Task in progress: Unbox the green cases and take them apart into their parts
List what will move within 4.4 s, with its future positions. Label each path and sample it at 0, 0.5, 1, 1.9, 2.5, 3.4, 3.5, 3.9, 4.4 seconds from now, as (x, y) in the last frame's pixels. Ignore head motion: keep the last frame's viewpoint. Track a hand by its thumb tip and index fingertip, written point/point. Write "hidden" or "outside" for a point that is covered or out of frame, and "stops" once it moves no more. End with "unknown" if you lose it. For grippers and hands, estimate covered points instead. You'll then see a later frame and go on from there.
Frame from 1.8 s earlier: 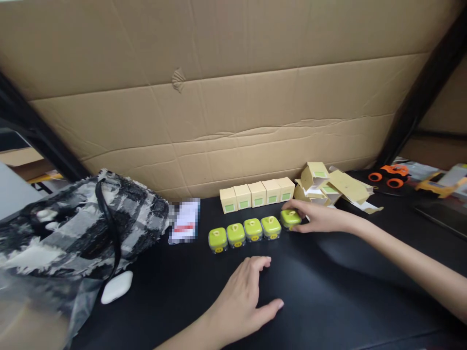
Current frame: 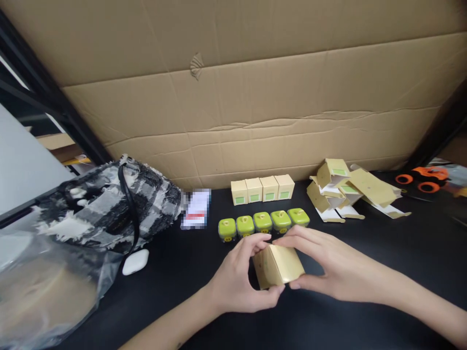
green lidded case: hidden hidden (277, 256) (253, 247) (226, 252) (231, 251) stops
small tan carton with green label: (278, 266) (272, 260) (274, 262) (244, 232) (220, 209) (276, 231) (275, 233) (281, 262) (330, 169)
left hand: (276, 288)/(271, 239) (270, 283)/(269, 245) (271, 278)/(275, 262) unknown
right hand: (294, 281)/(277, 252) (311, 283)/(301, 270) (289, 269)/(283, 259) (258, 240)/(260, 243) (236, 240)/(238, 237) (309, 256)/(304, 263) (312, 264)/(309, 275) (297, 308)/(279, 295) (336, 185)/(318, 182)

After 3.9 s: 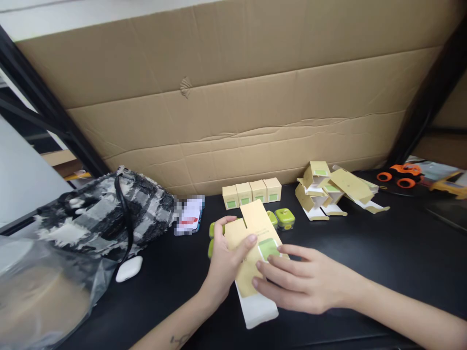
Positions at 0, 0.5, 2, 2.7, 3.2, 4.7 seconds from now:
green lidded case: hidden hidden hidden hidden (268, 254) (240, 246)
small tan carton with green label: (257, 255) (301, 170) (287, 194) stops
small tan carton with green label: (273, 190) (273, 190) (273, 231) (269, 253) (267, 259) (297, 305)
left hand: (257, 233)/(235, 221) (275, 268)/(272, 252) (275, 276)/(256, 237) (266, 268)/(267, 232) (266, 271)/(263, 252) (306, 348)/(283, 273)
right hand: (273, 297)/(257, 286) (311, 185)/(296, 183) (285, 237)/(276, 210) (283, 268)/(284, 245) (288, 281)/(277, 271) (240, 239)/(240, 240)

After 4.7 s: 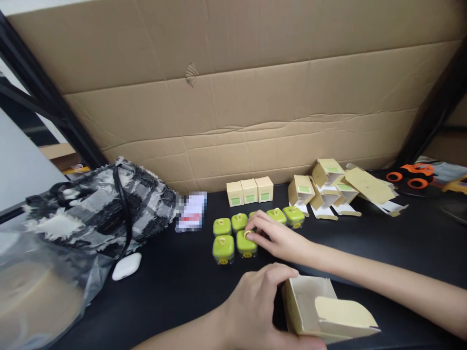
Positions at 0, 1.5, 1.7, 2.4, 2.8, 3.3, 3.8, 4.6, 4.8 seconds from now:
small tan carton with green label: (315, 309) (284, 239) (283, 247) (285, 243) (297, 170) (302, 177) stops
small tan carton with green label: (264, 190) (264, 190) (264, 190) (264, 190) (264, 190) (264, 190) (263, 188) (287, 261) (290, 265)
left hand: outside/(300, 274) (276, 218)/(264, 218) (282, 226)/(252, 215) (285, 237)/(255, 211) (328, 323)/(311, 278) (319, 321)/(310, 301) (315, 322)/(307, 302) (299, 299)/(275, 240) (295, 304)/(282, 245)

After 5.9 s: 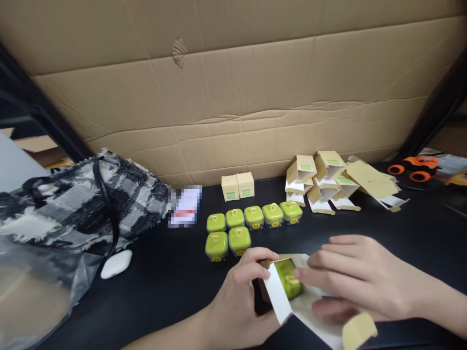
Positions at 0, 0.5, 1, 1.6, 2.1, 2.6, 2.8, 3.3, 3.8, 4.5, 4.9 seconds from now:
green lidded case: (288, 278) (292, 277) (287, 225) (261, 238) stops
small tan carton with green label: (286, 288) (289, 284) (299, 295) (294, 299) (287, 287) (288, 265) (276, 263) (271, 258) (271, 257) (273, 264) (277, 172)
left hand: (287, 311)/(272, 280) (289, 306)/(268, 274) (309, 347)/(277, 279) outside/(281, 278) (299, 326)/(263, 266) (288, 330)/(249, 238) (284, 288)/(273, 255) (269, 274)/(256, 242) (279, 262)/(254, 239) (260, 251)/(260, 239) (292, 305)/(300, 305)
right hand: (313, 310)/(296, 278) (308, 274)/(299, 272) (297, 213)/(292, 216) (266, 229)/(264, 232) (312, 247)/(284, 230) (311, 308)/(284, 242) (296, 293)/(278, 241) (300, 267)/(277, 235) (299, 296)/(284, 307) (313, 323)/(278, 317) (284, 174)/(279, 177)

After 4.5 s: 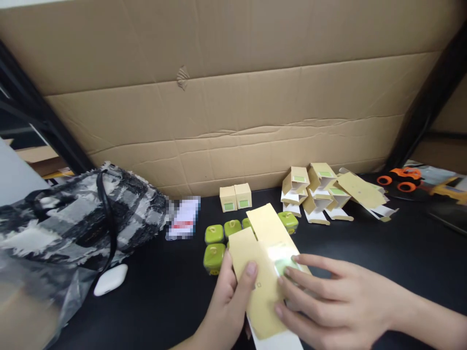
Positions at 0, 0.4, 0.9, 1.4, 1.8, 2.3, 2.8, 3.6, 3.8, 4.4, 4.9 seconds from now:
green lidded case: hidden hidden hidden hidden hidden hidden hidden (283, 290) (285, 292) (295, 237) (281, 242)
small tan carton with green label: (269, 273) (272, 186) (271, 199) (277, 196) stops
small tan carton with green label: (243, 195) (243, 195) (243, 195) (244, 192) (274, 261) (279, 285) (282, 284) (284, 300) (286, 302) (296, 299) (301, 306)
left hand: (258, 263)/(258, 250) (290, 317)/(299, 319) (307, 348)/(309, 340) (298, 336)/(301, 340) (268, 292)/(252, 251) (286, 316)/(268, 255) (289, 319)/(270, 256) (287, 328)/(278, 287) (286, 328)/(288, 295) outside/(280, 282) outside/(281, 281)
right hand: (311, 336)/(276, 330) (280, 186)/(276, 189) (266, 198)/(265, 194) (242, 190)/(240, 180) (279, 273)/(267, 233) (285, 308)/(269, 266) (299, 310)/(280, 274) (293, 294)/(284, 280) (293, 288)/(285, 289) (308, 231)/(304, 234) (284, 235)/(279, 238)

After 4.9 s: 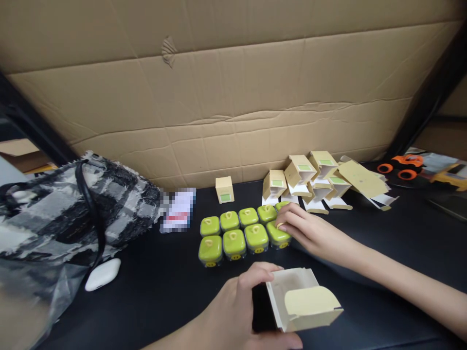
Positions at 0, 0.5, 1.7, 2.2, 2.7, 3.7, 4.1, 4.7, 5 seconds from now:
small tan carton with green label: (299, 299) (263, 268) (271, 276) (264, 281) (259, 285) (257, 194) stops
small tan carton with green label: (224, 190) (224, 190) (224, 190) (224, 190) (224, 190) (224, 190) (226, 184) (276, 284) (280, 281)
left hand: outside/(279, 276) (263, 268)/(235, 240) (254, 256)/(245, 243) (259, 255)/(231, 244) (258, 256)/(231, 232) outside/(288, 311) (286, 341)/(285, 317) (288, 324)/(260, 253) (289, 322)/(263, 255)
right hand: (282, 225)/(276, 229) (299, 318)/(284, 324) unknown

